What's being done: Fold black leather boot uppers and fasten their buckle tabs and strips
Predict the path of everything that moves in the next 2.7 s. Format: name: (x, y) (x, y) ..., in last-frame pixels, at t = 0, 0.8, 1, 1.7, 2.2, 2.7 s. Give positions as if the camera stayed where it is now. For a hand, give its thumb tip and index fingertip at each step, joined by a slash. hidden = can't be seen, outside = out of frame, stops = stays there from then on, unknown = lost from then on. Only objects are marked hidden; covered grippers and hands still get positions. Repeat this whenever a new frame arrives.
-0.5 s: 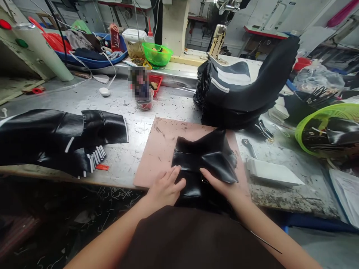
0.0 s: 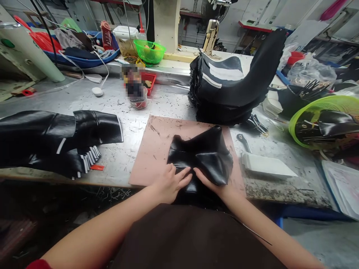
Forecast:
left hand: (176, 185)/(190, 175) (186, 180)/(195, 176) (186, 179)/(196, 175) (195, 175)/(206, 167) (197, 173)/(209, 168) (201, 173)/(211, 169)
right hand: (194, 169)/(201, 159) (217, 165)/(220, 162) (216, 158)/(219, 159) (218, 164)/(221, 167) (221, 167)/(222, 164) (226, 180)/(216, 171)

